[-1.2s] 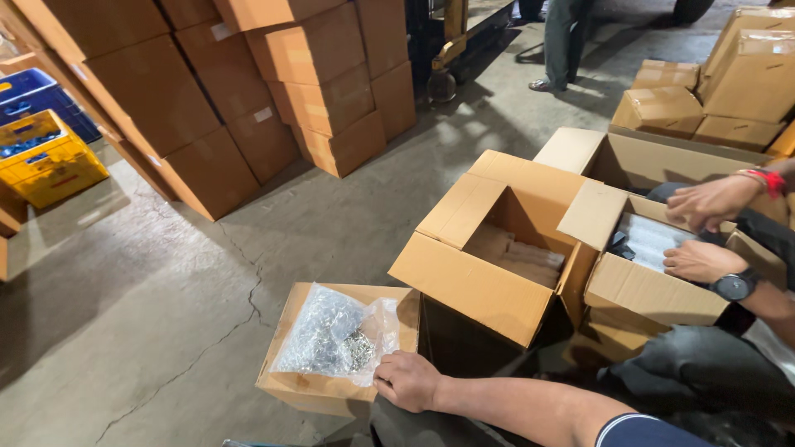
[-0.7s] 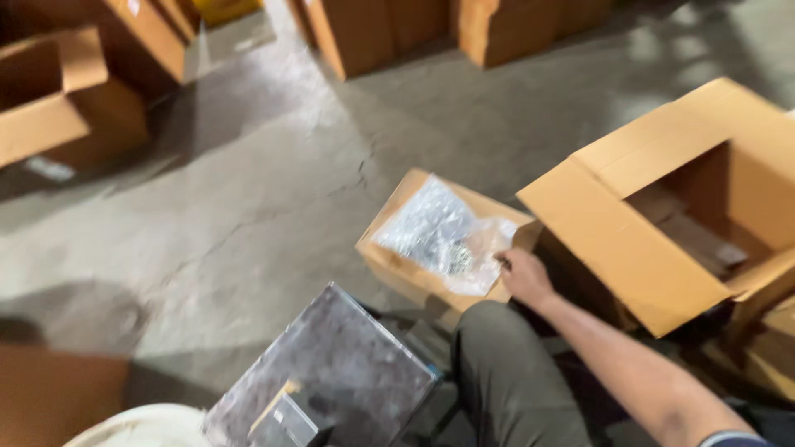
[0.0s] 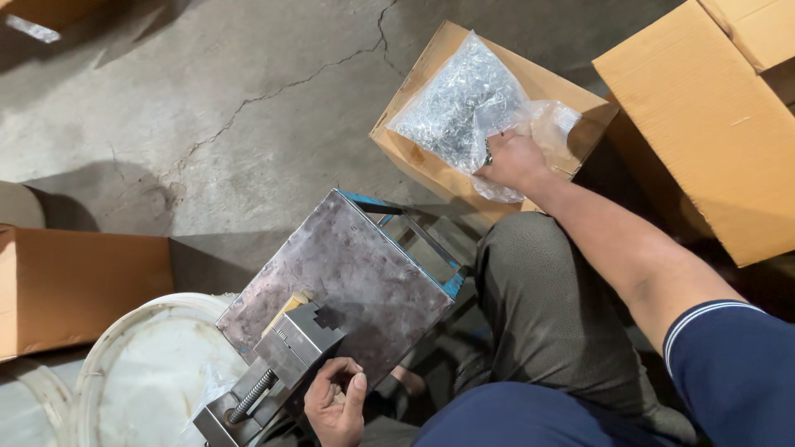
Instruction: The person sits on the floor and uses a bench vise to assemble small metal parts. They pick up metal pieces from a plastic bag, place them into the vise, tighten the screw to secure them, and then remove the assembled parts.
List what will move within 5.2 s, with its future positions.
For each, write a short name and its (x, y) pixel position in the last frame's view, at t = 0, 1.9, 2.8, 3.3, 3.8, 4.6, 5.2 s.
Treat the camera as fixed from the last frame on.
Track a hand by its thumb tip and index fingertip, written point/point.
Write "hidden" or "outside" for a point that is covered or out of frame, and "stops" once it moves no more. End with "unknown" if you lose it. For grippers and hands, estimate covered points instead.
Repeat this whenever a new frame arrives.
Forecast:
handful of small metal pins: hidden (514, 141) (525, 142) (435, 187) (369, 231) (355, 267) (355, 267)
right hand: (471, 170)/(496, 132) (513, 108)/(506, 115) (530, 101)/(519, 109) (428, 152)/(430, 172) (364, 240)/(354, 230) (365, 246)/(345, 239) (382, 245)/(355, 239)

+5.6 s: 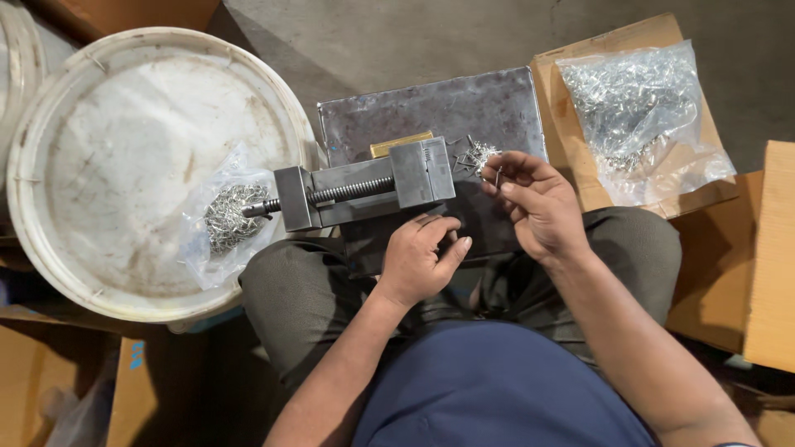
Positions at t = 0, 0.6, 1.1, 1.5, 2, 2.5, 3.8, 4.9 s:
small metal pin piece: (498, 176) (490, 183) (496, 190) (500, 200) (493, 205) (491, 210) (475, 219) (440, 153)
left hand: (469, 241)/(459, 227) (495, 233)/(480, 212) (501, 207)/(479, 205) (500, 210)/(485, 200) (491, 209)/(478, 211) (488, 209)/(474, 216) (465, 229)/(461, 230) (441, 212)/(437, 216)
right hand: (509, 187)/(507, 160) (504, 181)/(509, 169) (510, 190)/(514, 178) (516, 195)/(521, 183) (512, 199)/(514, 185) (511, 201)/(514, 188) (491, 217)/(483, 207) (444, 162)/(441, 151)

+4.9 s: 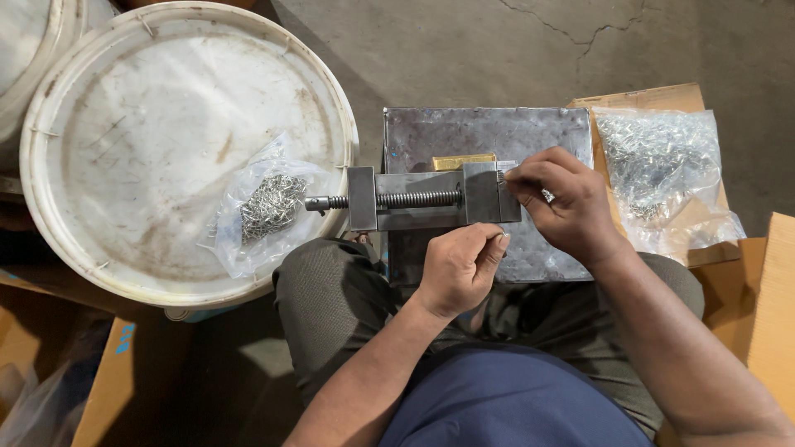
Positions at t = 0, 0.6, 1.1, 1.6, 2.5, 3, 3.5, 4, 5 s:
small metal pin piece: (503, 179) (506, 236) (516, 190) (506, 178) (506, 184) stops
threaded vise screw: (390, 201) (390, 201) (390, 201) (390, 201) (390, 201) (390, 201) (377, 202) (362, 201) (359, 203)
left hand: (508, 237)/(500, 240) (506, 244)/(498, 247) (520, 253)/(510, 239) (520, 252)/(510, 242) (520, 254)/(509, 241) (525, 259)/(513, 245) (303, 206)/(306, 192) (308, 203)/(306, 195) (307, 213)/(294, 193)
right hand: (511, 188)/(511, 178) (513, 231)/(514, 221) (525, 201)/(529, 196) (516, 181)/(521, 176) (516, 184)/(520, 179) (516, 202)/(515, 193) (550, 208)/(555, 198) (551, 223)/(555, 213) (549, 217)/(557, 215)

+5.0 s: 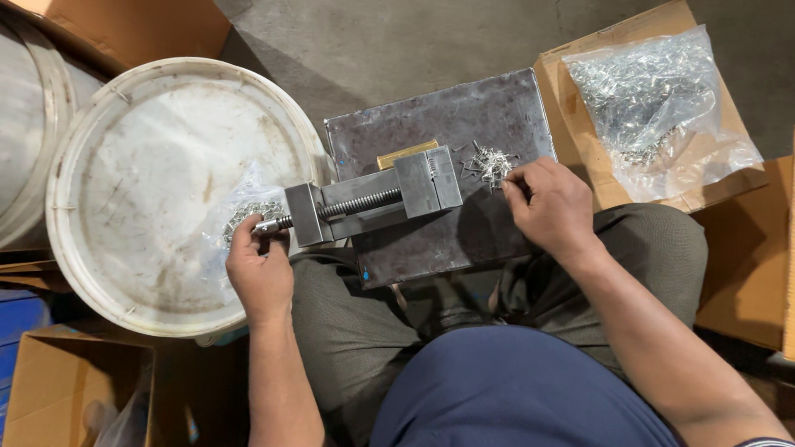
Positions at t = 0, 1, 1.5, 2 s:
left hand: (279, 233)/(263, 216) (477, 230)/(479, 228) (472, 220)/(476, 221) (487, 228)/(480, 230)
right hand: (511, 187)/(519, 183) (497, 236)/(495, 236) (493, 230)/(494, 222) (499, 226)/(488, 210)

